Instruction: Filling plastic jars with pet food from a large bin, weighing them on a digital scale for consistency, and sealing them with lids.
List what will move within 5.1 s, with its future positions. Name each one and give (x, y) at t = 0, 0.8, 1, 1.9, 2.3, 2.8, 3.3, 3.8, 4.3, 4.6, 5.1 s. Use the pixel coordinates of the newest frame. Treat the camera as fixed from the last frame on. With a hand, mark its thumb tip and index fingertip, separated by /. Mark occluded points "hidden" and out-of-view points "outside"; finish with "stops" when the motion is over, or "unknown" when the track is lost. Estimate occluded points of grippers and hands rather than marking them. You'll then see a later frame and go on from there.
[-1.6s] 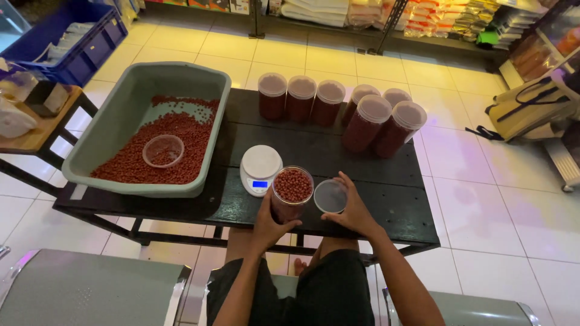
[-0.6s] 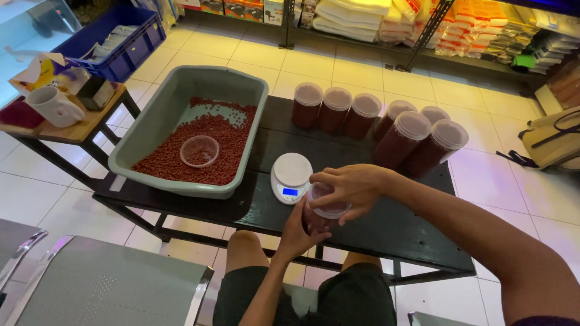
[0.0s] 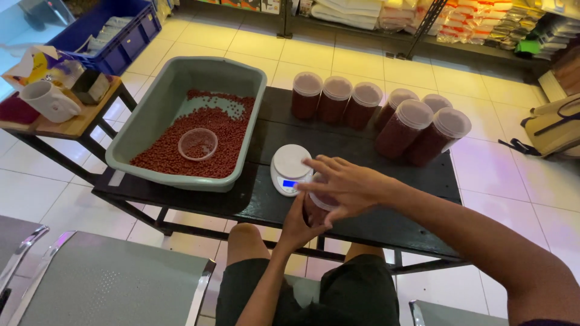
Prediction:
round translucent lid: (326, 191) (325, 192) (322, 190) (327, 195) (331, 205) (329, 199) (337, 210) (328, 193) (335, 210) stops
left hand: (335, 228)/(309, 184) (335, 227)/(308, 182) (333, 226)/(305, 182) (347, 222)/(321, 182) (328, 233)/(327, 188) (342, 229)/(320, 183) (325, 233)/(336, 198) (340, 221)/(324, 188) (327, 239)/(333, 210) (326, 234)/(329, 201) (336, 240)/(326, 186)
right hand: (323, 229)/(295, 186) (335, 223)/(310, 207) (325, 215)/(302, 198) (315, 211)/(310, 204) (335, 232)/(307, 213) (316, 222)/(308, 189) (338, 240)/(307, 217) (313, 210)/(308, 182) (334, 237)/(314, 222) (323, 229)/(314, 215) (325, 228)/(303, 207)

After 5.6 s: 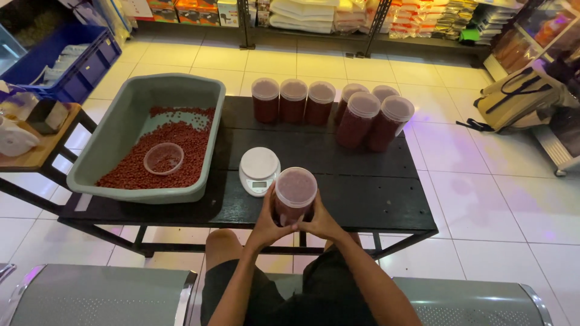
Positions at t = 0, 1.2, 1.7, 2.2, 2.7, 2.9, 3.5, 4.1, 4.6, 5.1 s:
round translucent lid: (296, 186) (330, 130) (332, 88) (335, 81) (317, 82) stops
clear plastic jar: hidden hidden hidden hidden hidden hidden hidden (547, 307) (547, 307) outside
left hand: (300, 231)/(272, 181) (327, 176)/(308, 148) (325, 138)/(311, 113) (326, 130)/(313, 107) (323, 145)/(304, 123) (316, 172)/(314, 159) (310, 192)/(313, 186) (332, 192)/(332, 184) (476, 272)/(488, 255) outside/(531, 312)
right hand: (293, 227)/(304, 182) (319, 172)/(336, 151) (321, 131)/(336, 117) (325, 128)/(339, 117) (324, 142)/(334, 133) (323, 176)/(322, 169) (331, 186)/(329, 184) (345, 194)/(347, 183) (532, 285)/(564, 291) (514, 323)/outside

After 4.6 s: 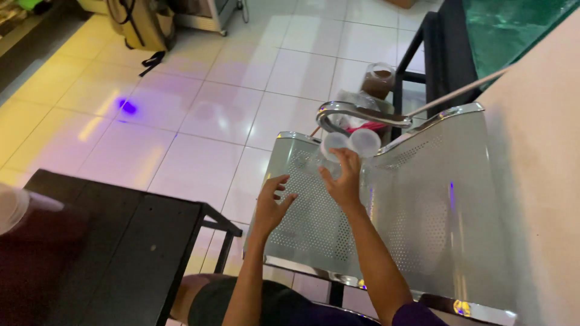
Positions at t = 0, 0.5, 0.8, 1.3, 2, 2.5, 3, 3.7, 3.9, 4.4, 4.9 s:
clear plastic jar: (328, 161) (349, 174) (339, 179) (275, 238) outside outside outside (339, 249) (339, 249) outside outside
round translucent lid: (335, 146) (357, 161) (348, 164) (281, 218) outside outside outside outside outside outside outside
left hand: (296, 195)/(288, 176) (345, 193)/(339, 168) (343, 200)/(330, 170) (290, 262)/(260, 217) outside outside outside outside outside outside outside
right hand: (319, 166)/(329, 151) (343, 180)/(358, 152) (335, 184)/(352, 156) (277, 242)/(280, 193) outside outside outside outside outside outside outside

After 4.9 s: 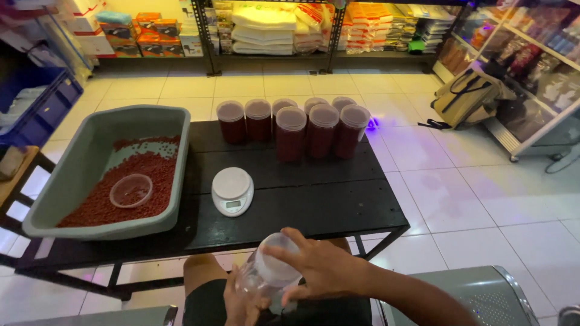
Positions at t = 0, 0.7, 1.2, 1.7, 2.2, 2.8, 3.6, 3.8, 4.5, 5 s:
clear plastic jar: (260, 277) (252, 291) (254, 293) (246, 266) (225, 267) (218, 269) (252, 218) (252, 216) (239, 211) (60, 243)
round translucent lid: (279, 258) (279, 278) (280, 284) (277, 252) (311, 203) (311, 199) (310, 194) stops
left hand: (236, 263)/(260, 257) (234, 271)/(260, 274) (238, 267)/(264, 270) (223, 255)/(245, 252) (207, 263)/(234, 258) (207, 266)/(238, 255) (257, 239)/(232, 211) (269, 236)/(239, 208) (256, 233)/(227, 210) (146, 259)/(105, 249)
right hand: (282, 302)/(263, 246) (291, 323)/(262, 275) (310, 311)/(267, 306) (292, 279)/(261, 242) (301, 226)/(322, 191) (304, 212)/(321, 186) (259, 243)/(270, 190) (260, 242)/(266, 195) (247, 241)/(254, 195) (145, 178)/(143, 161)

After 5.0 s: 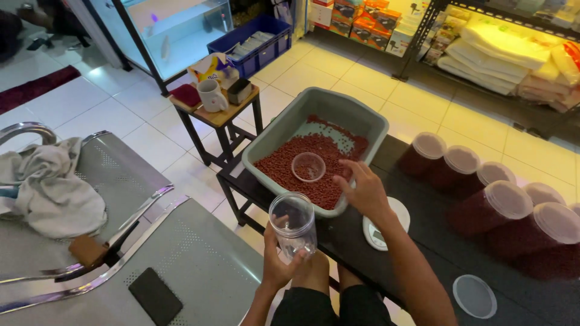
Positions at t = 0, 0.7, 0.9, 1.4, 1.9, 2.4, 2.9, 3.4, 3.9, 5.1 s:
clear plastic jar: (294, 227) (292, 227) (292, 225) (288, 223) (289, 214) (298, 205) (298, 203) (292, 208) (288, 215) (306, 208)
small clear plastic scoop cup: (308, 167) (298, 178) (295, 176) (299, 146) (312, 155) (321, 156) (307, 169) (314, 132) (287, 173) (314, 173)
left hand: (304, 250)/(280, 216) (302, 247)/(272, 217) (304, 248)/(271, 217) (300, 243)/(267, 215) (302, 237)/(269, 207) (307, 230)/(278, 195) (310, 231)/(277, 194) (305, 235)/(271, 202) (300, 239)/(269, 209) (321, 235)/(289, 196)
right hand: (334, 178)/(339, 161) (309, 175)/(292, 162) (306, 173)/(284, 166) (310, 154)/(296, 143) (316, 148)/(302, 146) (328, 150)/(317, 138) (329, 168)/(304, 149) (330, 144)/(318, 122) (297, 173)/(277, 169) (341, 168)/(316, 154)

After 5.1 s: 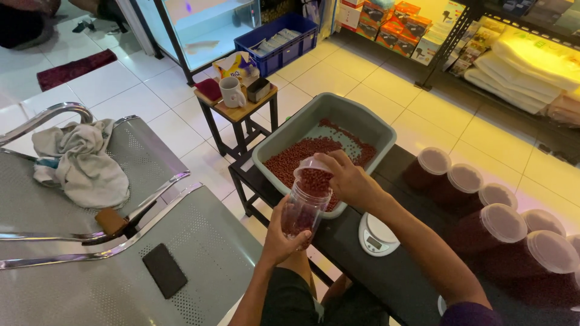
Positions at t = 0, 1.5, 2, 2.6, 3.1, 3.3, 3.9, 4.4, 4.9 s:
clear plastic jar: (304, 207) (302, 209) (306, 212) (283, 217) (288, 215) (294, 214) (303, 211) (302, 212) (288, 221)
small clear plastic scoop cup: (314, 176) (332, 154) (313, 179) (318, 154) (310, 175) (324, 163) (315, 174) (312, 182) (317, 179)
left hand: (314, 234)/(289, 195) (311, 234)/(287, 197) (316, 235)/(291, 197) (293, 241)/(264, 207) (298, 241)/(271, 205) (304, 238)/(278, 202) (313, 236)/(287, 197) (312, 235)/(285, 197) (297, 243)/(271, 209)
right hand: (340, 173)/(317, 159) (347, 156)/(334, 139) (338, 176)/(318, 164) (321, 157)/(321, 149) (312, 170)/(299, 167) (330, 157)/(321, 145) (337, 172)/(316, 148) (337, 180)/(315, 171) (325, 189)/(315, 170)

